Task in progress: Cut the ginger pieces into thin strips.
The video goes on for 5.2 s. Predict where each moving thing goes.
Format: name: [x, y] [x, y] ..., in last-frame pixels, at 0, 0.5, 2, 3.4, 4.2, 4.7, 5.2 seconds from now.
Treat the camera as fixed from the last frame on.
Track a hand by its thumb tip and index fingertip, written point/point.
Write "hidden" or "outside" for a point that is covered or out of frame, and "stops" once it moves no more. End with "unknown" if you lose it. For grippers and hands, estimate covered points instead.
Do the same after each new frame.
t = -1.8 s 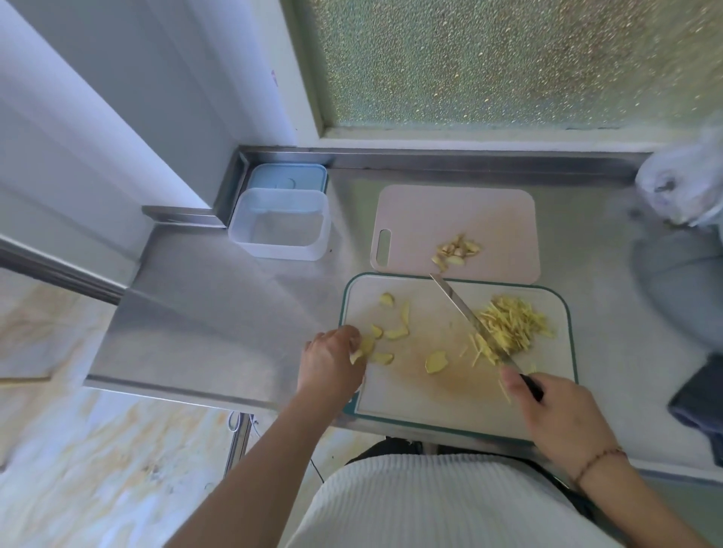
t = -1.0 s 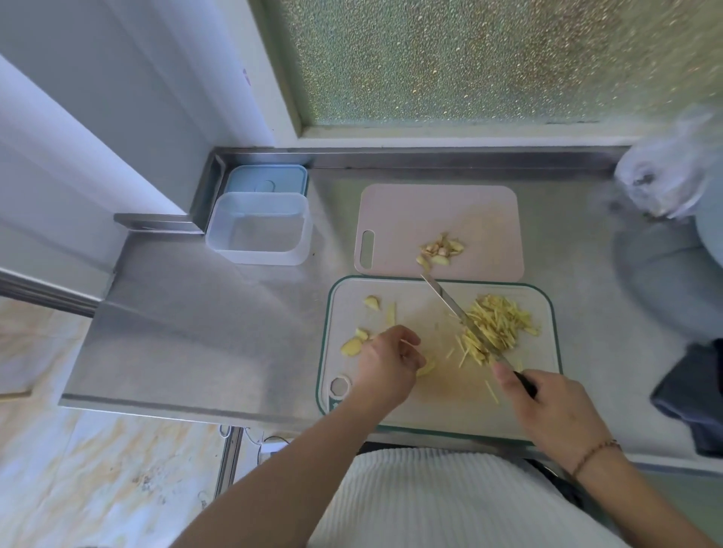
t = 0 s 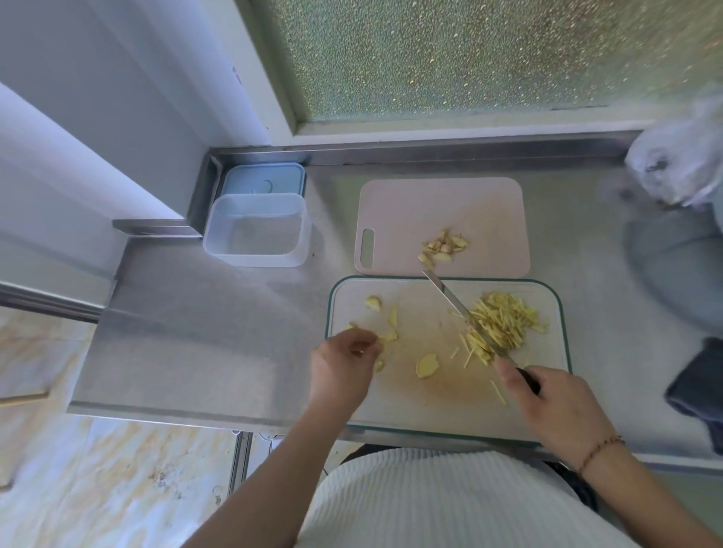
kitchen knife with black handle: [474, 323] [482, 342] [463, 351] [458, 363] [447, 352] [433, 343] [428, 334]
broad ginger slice: [427, 366] [427, 366] [445, 368] hidden hidden hidden hidden
left hand: [377, 345]/[379, 343] [423, 361]/[419, 362] [441, 374]/[444, 367] stops
right hand: [501, 365]/[530, 408] [509, 386]/[537, 430] [493, 380]/[518, 431] [486, 392]/[514, 442] [468, 380]/[493, 430] [463, 374]/[481, 423] [457, 367]/[470, 417]

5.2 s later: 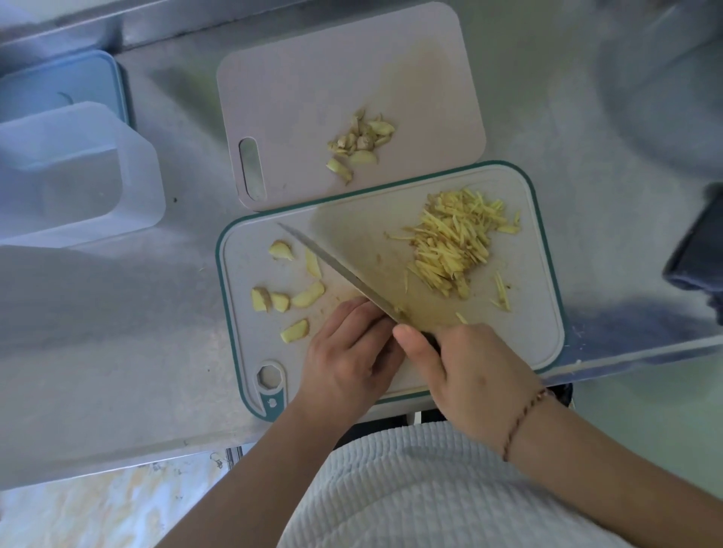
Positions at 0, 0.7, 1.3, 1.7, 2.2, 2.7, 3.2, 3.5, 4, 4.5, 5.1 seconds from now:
kitchen knife with black handle: [359, 284] [376, 298] [352, 283] [347, 278] [360, 290] [363, 292] [358, 289] [366, 293] [356, 288] [341, 274] [363, 293]
left hand: [394, 320]/[393, 313] [395, 316]/[393, 310] [387, 313]/[387, 315] [388, 314]/[385, 316] [390, 315]/[388, 314] [390, 315]/[389, 313] [376, 317]/[388, 316] [364, 322]/[383, 313] [368, 320]/[386, 316] [359, 320]/[382, 317] [361, 325]/[382, 319]
right hand: [405, 328]/[437, 378] [417, 344]/[453, 392] [394, 329]/[430, 379] [391, 327]/[427, 376] [402, 339]/[439, 390] [408, 347]/[450, 397] [394, 335]/[429, 386] [409, 350]/[452, 399] [397, 340]/[435, 389] [381, 322]/[422, 375] [404, 342]/[444, 399]

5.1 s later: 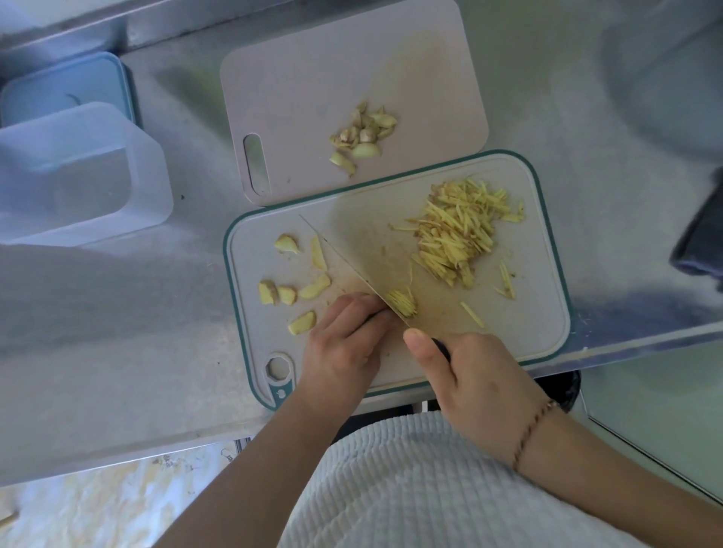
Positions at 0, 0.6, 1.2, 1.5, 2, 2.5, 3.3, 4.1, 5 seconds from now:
kitchen knife with black handle: [368, 282] [348, 267] [371, 285] [355, 270] [375, 285] [370, 284] [356, 271] [355, 253] [419, 255]
small bunch of ginger strips: [402, 302] [402, 302] [402, 302] [402, 302] [402, 302] [402, 302] [402, 302] hidden [447, 255]
left hand: [367, 316]/[388, 310] [364, 303]/[382, 313] [364, 317]/[387, 312] [364, 315]/[389, 310] [361, 316]/[387, 309] [358, 319]/[384, 314] [360, 314]/[379, 315] [355, 317]/[378, 318] [345, 305]/[359, 296]
right hand: [410, 330]/[450, 386] [385, 317]/[428, 366] [413, 339]/[460, 387] [393, 323]/[436, 373] [416, 339]/[462, 390] [411, 338]/[457, 388] [389, 319]/[435, 369] [388, 299]/[427, 361] [469, 319]/[511, 370]

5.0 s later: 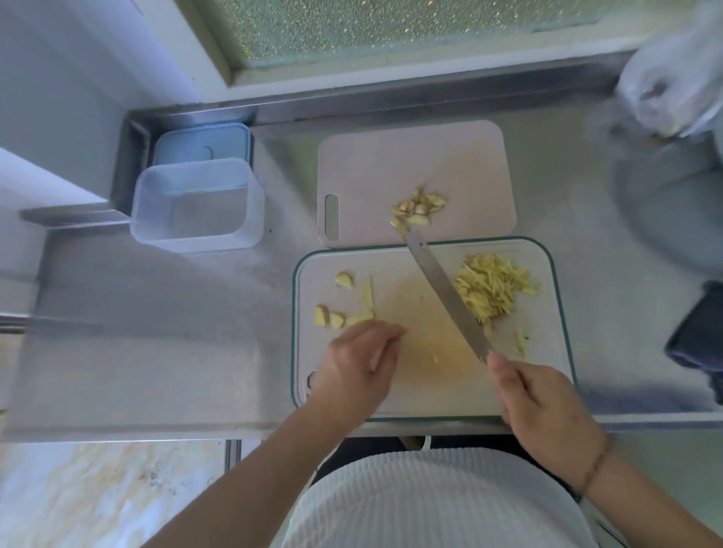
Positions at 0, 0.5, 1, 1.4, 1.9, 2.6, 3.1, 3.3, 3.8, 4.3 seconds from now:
kitchen knife with black handle: [454, 303] [407, 320] [441, 314] [439, 298] [432, 301] [441, 299] [441, 301] [439, 302] [444, 304] [455, 308]
elongated ginger slice: [359, 319] [362, 318] [364, 318] [366, 318] [352, 288] [384, 323] [407, 348] stops
narrow ginger sliver: [368, 293] [368, 293] [368, 293] [368, 293] [363, 283] [388, 320] [407, 347] stops
wedge-shaped ginger piece: [345, 280] [345, 280] [345, 280] [345, 280] [345, 280] [345, 280] [345, 280] [345, 281] [366, 297] [411, 354]
left hand: [386, 335]/[398, 330] [483, 361]/[471, 354] [362, 296]/[367, 279] [356, 326]/[355, 320] [357, 288]/[356, 279] [389, 311]/[394, 302] [368, 328]/[379, 317] [327, 279]/[339, 273] [349, 284]/[359, 287] [403, 337]/[407, 330]
right hand: [488, 354]/[517, 408] [465, 391]/[509, 406] [477, 365]/[500, 398] [473, 352]/[501, 397] [467, 354]/[493, 400] [475, 353]/[502, 398] [474, 354]/[506, 397] [475, 356]/[507, 399] [479, 359]/[508, 402] [492, 365]/[513, 407]

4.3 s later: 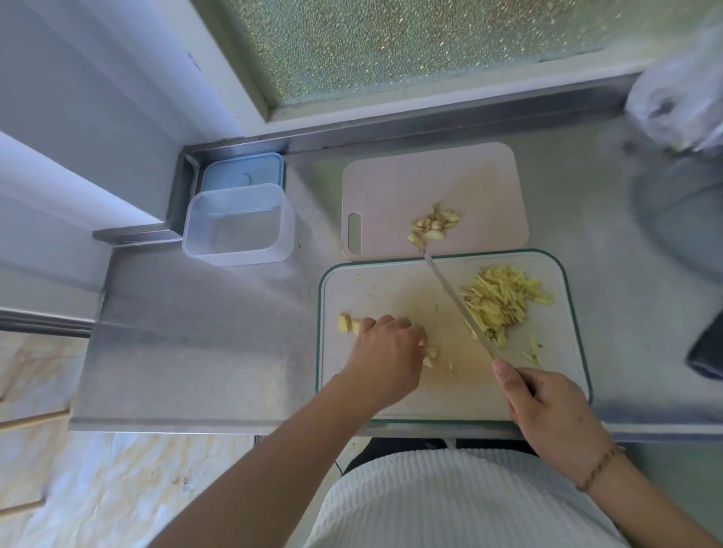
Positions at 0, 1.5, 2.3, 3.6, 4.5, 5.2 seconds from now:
kitchen knife with black handle: [465, 314] [456, 326] [439, 337] [421, 325] stops
left hand: [419, 343]/[424, 337] [421, 345]/[421, 344] [432, 346]/[432, 345] [427, 346]/[430, 345] [428, 348]/[426, 351] [424, 347]/[421, 353]
right hand: [498, 365]/[525, 410] [484, 369]/[506, 415] [471, 372]/[502, 420] [454, 362]/[483, 411] [446, 357]/[474, 405] [447, 363]/[476, 410]

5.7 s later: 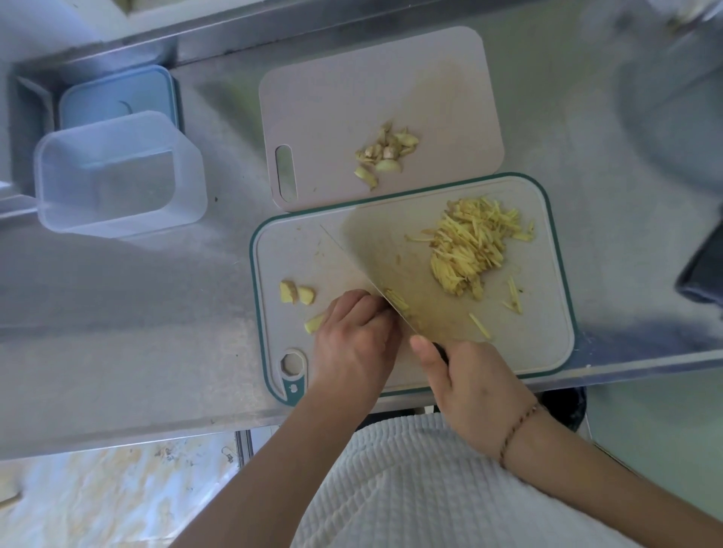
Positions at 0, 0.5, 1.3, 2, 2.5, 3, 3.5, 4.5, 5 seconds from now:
kitchen knife with black handle: [378, 290] [393, 268] [409, 270] [406, 268] [406, 268] [404, 268] [406, 272] [398, 274] [374, 272]
squarish ginger piece: [288, 292] [288, 292] [287, 290] [303, 293] [316, 295] [318, 315] [327, 326] [387, 295] hidden
small ginger piece: [306, 295] [306, 295] [306, 295] [306, 295] [317, 297] [317, 318] [326, 327] [387, 297] hidden
oblong ginger piece: [314, 324] [314, 324] [314, 324] [314, 324] [314, 324] [314, 324] [326, 331] [388, 302] hidden
left hand: [388, 313]/[387, 321] [348, 326]/[357, 314] [284, 306]/[290, 284] [305, 304]/[304, 291] [311, 299]/[314, 290] [316, 311]/[315, 305] [319, 328]/[321, 323] [373, 294]/[380, 285] [375, 302]/[388, 299]
right hand: [416, 336]/[441, 385] [430, 304]/[471, 361] [445, 300]/[467, 352] [440, 297]/[476, 346] [440, 295]/[478, 343] [442, 296]/[478, 342] [442, 301]/[480, 347] [438, 318]/[470, 369] [414, 323]/[448, 370]

